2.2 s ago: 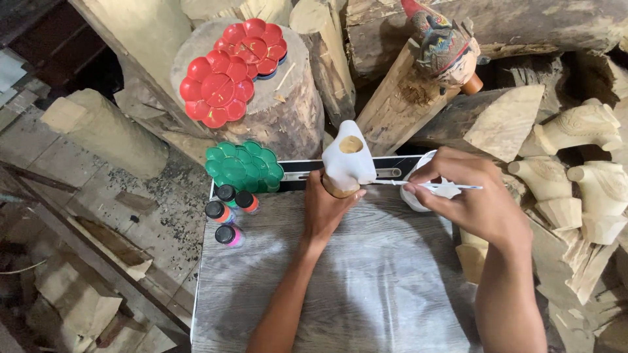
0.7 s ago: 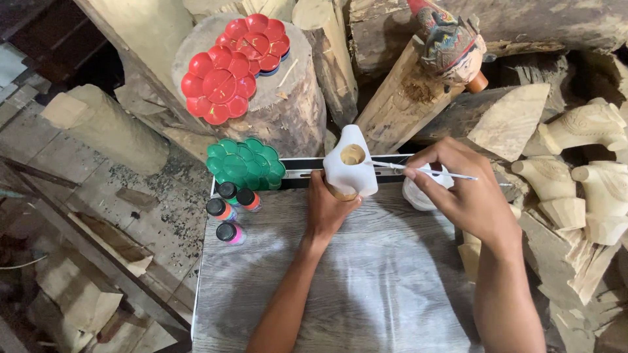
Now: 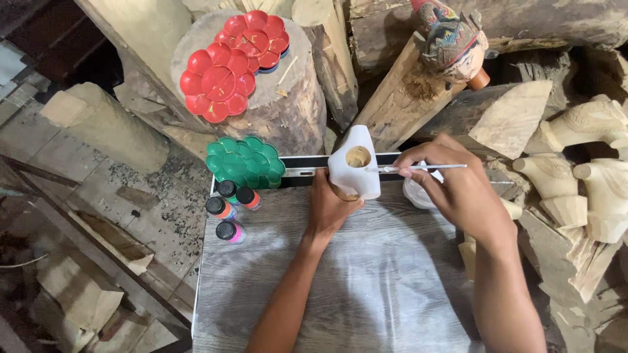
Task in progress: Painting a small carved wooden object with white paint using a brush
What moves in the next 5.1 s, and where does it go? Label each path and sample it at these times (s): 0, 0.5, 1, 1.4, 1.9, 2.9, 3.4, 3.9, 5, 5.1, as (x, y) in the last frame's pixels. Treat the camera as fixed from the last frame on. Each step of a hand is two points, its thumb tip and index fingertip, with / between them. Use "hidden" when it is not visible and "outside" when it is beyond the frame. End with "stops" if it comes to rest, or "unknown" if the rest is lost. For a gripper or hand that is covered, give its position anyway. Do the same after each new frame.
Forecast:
white-painted carved wooden torso: (354, 167) (351, 167) (350, 167) (349, 165) (345, 160) (324, 141) (324, 147) (301, 184) (285, 189) (284, 189)
thin white paintbrush: (416, 168) (417, 166) (418, 173) (408, 184) (410, 183) (454, 171) (458, 172) (462, 176) (330, 215) (328, 215)
left hand: (363, 202)/(335, 176) (363, 203)/(334, 175) (362, 201)/(336, 172) (362, 200)/(335, 174) (365, 190)/(331, 173) (352, 165)/(310, 155) (345, 173)/(313, 148) (329, 198)/(285, 190) (311, 208)/(272, 202) (311, 208)/(271, 203)
right hand: (405, 171)/(400, 170) (406, 167)/(402, 169) (408, 177)/(403, 178) (400, 189)/(393, 193) (401, 190)/(393, 187) (437, 172)/(436, 170) (440, 169)/(440, 171) (443, 174)/(441, 174) (327, 213)/(314, 195) (326, 211)/(314, 196)

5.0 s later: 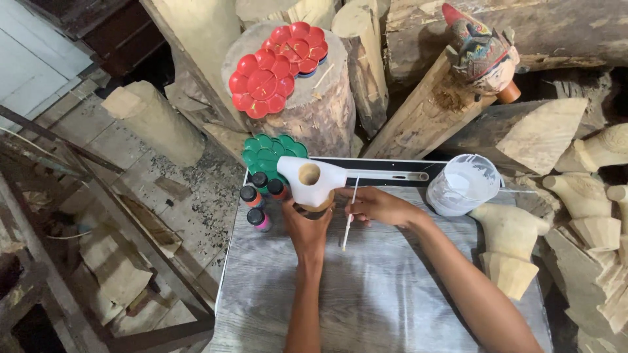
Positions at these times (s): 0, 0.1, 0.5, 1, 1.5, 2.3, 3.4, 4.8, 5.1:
bare carved wooden torso: (509, 245) (509, 245) (509, 245) (509, 245) (509, 245) (484, 237) (382, 205) (375, 178) (372, 178)
thin white paintbrush: (350, 213) (349, 212) (355, 205) (421, 212) (430, 236) (492, 173) (421, 203) (402, 151) (404, 154)
left hand: (333, 205)/(298, 196) (333, 205)/(297, 197) (331, 204)/(293, 198) (335, 211)/(290, 199) (449, 274)/(449, 246) (498, 295)/(476, 222) (395, 254)/(366, 207) (401, 227)/(360, 182) (397, 221)/(376, 175)
right hand: (348, 210)/(337, 194) (347, 208)/(336, 194) (351, 205)/(339, 186) (390, 217)/(388, 218) (424, 244)/(413, 224) (474, 197)/(478, 158) (406, 231)/(415, 190) (393, 193)/(390, 136) (393, 193)/(390, 139)

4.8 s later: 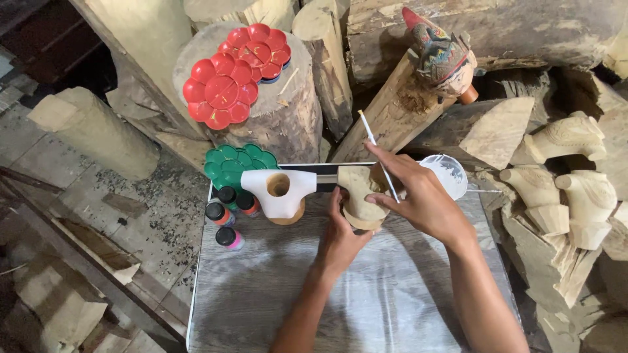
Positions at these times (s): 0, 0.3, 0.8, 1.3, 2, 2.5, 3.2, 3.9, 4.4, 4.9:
bare carved wooden torso: (362, 194) (358, 194) (368, 194) (369, 192) (368, 191) (370, 189) (372, 187) stops
thin white paintbrush: (379, 157) (382, 161) (474, 155) (450, 168) (450, 166) (479, 148) (477, 148) (463, 157) (453, 158) (448, 167)
left hand: (380, 231)/(336, 189) (375, 225)/(351, 180) (372, 224)/(349, 181) (370, 222)/(354, 183) (374, 220)/(354, 180) (367, 223)/(352, 185) (378, 226)/(354, 184) (382, 216)/(352, 182) (373, 212)/(352, 179) (372, 212)/(348, 178)
right hand: (373, 200)/(366, 143) (373, 202)/(366, 146) (457, 158)/(467, 175) (434, 174)/(438, 172) (439, 172)/(437, 174) (470, 146)/(465, 159) (478, 140)/(475, 148) (454, 157)/(449, 158) (434, 167)/(436, 162) (430, 174)/(427, 171)

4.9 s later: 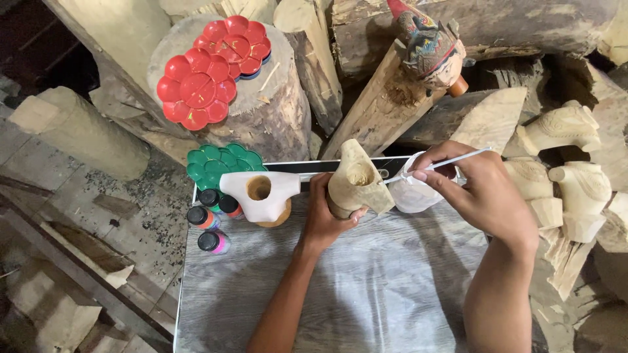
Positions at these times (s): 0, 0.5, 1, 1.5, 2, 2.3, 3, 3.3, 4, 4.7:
thin white paintbrush: (436, 166) (426, 168) (426, 167) (428, 166) (429, 163) (425, 164) (433, 166) (463, 154) (441, 162) (484, 144)
right hand: (417, 174)/(415, 170) (412, 178)/(407, 176) (411, 175)/(408, 172) (414, 173)/(410, 171) (413, 171)/(410, 167) (410, 172)/(409, 170) (419, 177)/(417, 174) (448, 161)/(449, 170) (430, 171)/(430, 165) (473, 147)/(481, 147)

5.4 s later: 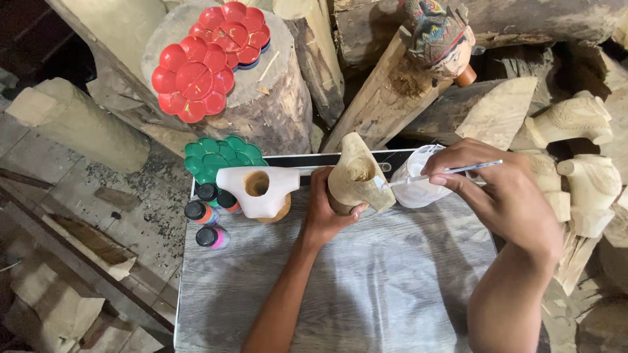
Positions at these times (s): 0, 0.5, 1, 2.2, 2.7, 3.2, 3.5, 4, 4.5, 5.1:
thin white paintbrush: (442, 174) (436, 169) (440, 161) (424, 166) (422, 164) (428, 167) (437, 172) (436, 171) (434, 168) (429, 168)
right hand: (436, 180)/(430, 179) (427, 178)/(421, 174) (428, 164)/(428, 163) (409, 173)/(408, 169) (408, 170)/(405, 167) (415, 174)/(412, 175) (424, 183)/(420, 179) (423, 180)/(419, 177) (420, 175)/(418, 176) (413, 174)/(411, 174)

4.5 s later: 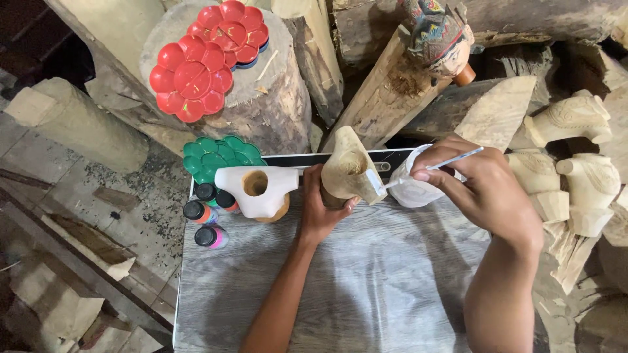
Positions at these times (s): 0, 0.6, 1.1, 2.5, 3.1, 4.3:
right hand: (419, 175)/(416, 176) (412, 174)/(410, 174) (408, 172)/(406, 172) (405, 179)/(402, 176) (419, 187)/(415, 188) (406, 172)/(402, 170)

